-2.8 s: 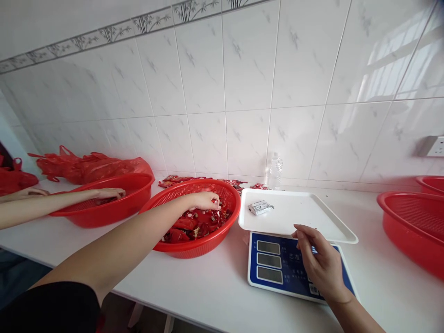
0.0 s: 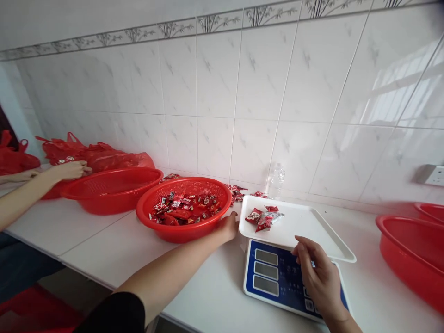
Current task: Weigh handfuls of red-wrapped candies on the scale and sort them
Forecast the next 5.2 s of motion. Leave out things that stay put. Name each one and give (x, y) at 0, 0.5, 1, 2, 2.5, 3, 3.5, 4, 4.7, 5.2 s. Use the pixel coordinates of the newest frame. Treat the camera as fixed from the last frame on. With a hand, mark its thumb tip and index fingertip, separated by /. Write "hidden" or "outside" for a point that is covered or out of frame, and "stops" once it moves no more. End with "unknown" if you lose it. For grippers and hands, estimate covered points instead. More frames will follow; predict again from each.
handful of red-wrapped candies: (263, 218) (263, 218) (263, 218) (263, 218) (263, 218) (263, 218) (263, 218) (277, 215) stops
right hand: (301, 248)/(296, 241) (300, 248)/(295, 240) (300, 247)/(295, 240) (298, 247)/(293, 241) (296, 245)/(290, 239) (297, 244)/(289, 237) (305, 239)/(296, 233) (309, 238)/(299, 232) (308, 240)/(298, 233) (303, 240)/(294, 234)

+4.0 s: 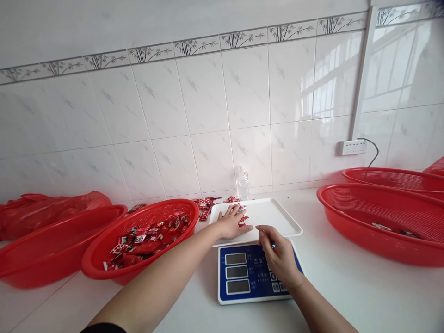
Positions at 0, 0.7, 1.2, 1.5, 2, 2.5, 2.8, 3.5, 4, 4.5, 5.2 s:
small red-wrapped candy: hidden hidden hidden hidden (205, 201) (225, 207) (237, 210) (230, 221) stops
red and white patterned candy: hidden hidden hidden hidden hidden hidden hidden hidden hidden (185, 233) (217, 207)
left hand: (254, 229)/(247, 209) (198, 219)/(195, 223) unknown

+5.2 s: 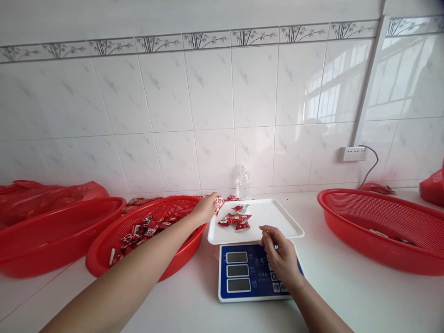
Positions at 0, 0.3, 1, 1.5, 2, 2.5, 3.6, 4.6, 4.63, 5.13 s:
handful of red-wrapped candies: (237, 221) (237, 221) (237, 221) (237, 221) (228, 219) (228, 221) (313, 179) (366, 238) stops
red and white patterned candy: (218, 204) (231, 208) (228, 212) stops
left hand: (216, 206)/(221, 198) (229, 214)/(231, 210) (223, 249)/(227, 248) (222, 258)/(226, 262) (219, 258)/(223, 266) (218, 257)/(222, 267) (221, 254)/(224, 262) stops
right hand: (265, 234)/(260, 230) (266, 234)/(260, 230) (264, 238)/(259, 233) (242, 209)/(243, 206) (221, 223)/(226, 210) (225, 219)/(231, 216) (310, 173)/(322, 178) (364, 202)/(376, 203) (360, 202)/(373, 202) (233, 216)/(235, 203)

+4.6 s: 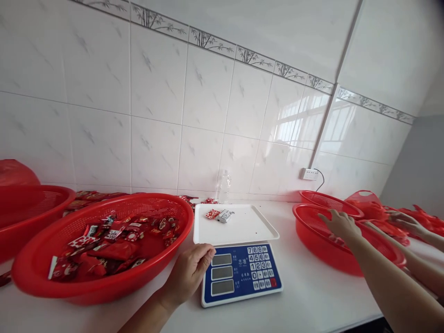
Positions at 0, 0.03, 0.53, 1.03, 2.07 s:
left hand: (214, 253)/(214, 263) (214, 253)/(215, 264) (212, 254)/(214, 264) (214, 256)/(216, 265) (214, 260)/(215, 273)
right hand: (321, 213)/(328, 214) (319, 213)/(326, 213) (220, 220)/(221, 206) (218, 226)/(220, 220) (288, 218)/(290, 212)

